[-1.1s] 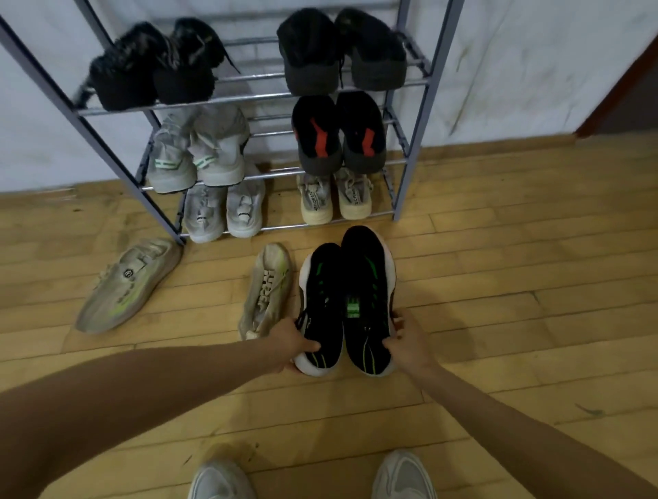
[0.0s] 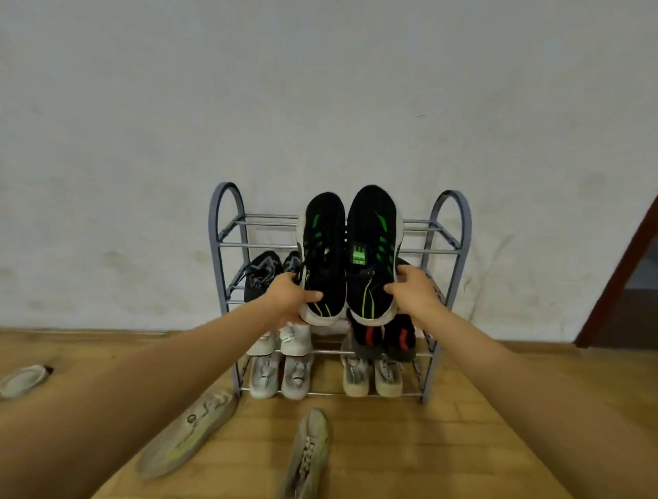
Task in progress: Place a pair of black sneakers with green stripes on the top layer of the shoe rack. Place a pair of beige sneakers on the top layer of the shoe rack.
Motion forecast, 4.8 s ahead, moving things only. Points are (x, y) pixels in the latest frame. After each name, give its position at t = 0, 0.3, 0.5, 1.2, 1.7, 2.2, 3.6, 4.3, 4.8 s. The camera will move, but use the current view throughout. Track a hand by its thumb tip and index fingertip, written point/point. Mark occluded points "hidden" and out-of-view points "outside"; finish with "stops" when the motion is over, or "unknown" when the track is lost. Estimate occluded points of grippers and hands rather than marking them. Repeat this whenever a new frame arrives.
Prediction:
black sneaker with green stripes: (323, 257) (280, 236) (275, 225) (259, 222) stops
black sneaker with green stripes: (373, 254) (334, 238) (319, 229) (300, 224) stops
beige sneaker with round logo: (188, 432) (188, 432) (188, 432) (188, 432) (188, 432) (188, 432) (193, 427) (229, 472) (238, 492)
beige sneaker with patterned laces: (306, 456) (306, 456) (306, 456) (306, 456) (306, 456) (306, 456) (306, 466) stops
left hand: (323, 299)/(316, 287) (280, 255)/(275, 256) (270, 232)/(267, 236) (248, 222)/(249, 225) (254, 221)/(241, 222) (258, 281)/(242, 253) (213, 429)/(215, 423) (234, 497)/(229, 492) outside
right hand: (386, 290)/(386, 275) (353, 257)/(350, 255) (336, 238)/(336, 236) (316, 230)/(313, 227) (311, 228)/(307, 231) (305, 263)/(302, 252) (282, 468)/(301, 438) (293, 481)/(307, 455) (290, 497)/(320, 465)

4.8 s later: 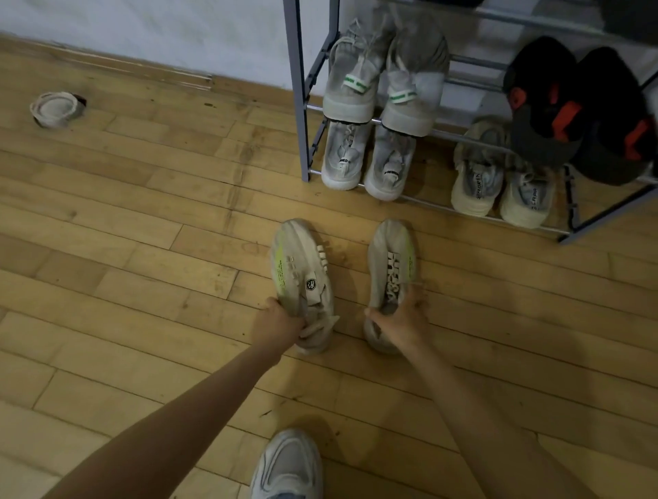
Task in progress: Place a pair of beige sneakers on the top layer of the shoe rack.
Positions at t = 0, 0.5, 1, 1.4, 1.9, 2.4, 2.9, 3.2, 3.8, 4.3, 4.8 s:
beige sneaker with round logo: (303, 284) (347, 289) (349, 288) (379, 272) (496, 181) hidden hidden hidden outside outside outside
beige sneaker with patterned laces: (391, 283) (396, 293) (399, 296) (432, 289) outside hidden hidden hidden hidden hidden hidden
left hand: (302, 315)/(281, 308) (349, 328)/(328, 323) (342, 332)/(327, 322) (369, 324)/(353, 282) (447, 273)/(433, 187) unknown
right hand: (365, 308)/(405, 283) (374, 328)/(406, 323) (379, 328)/(401, 318) (422, 336)/(440, 293) (556, 291)/(611, 214) unknown

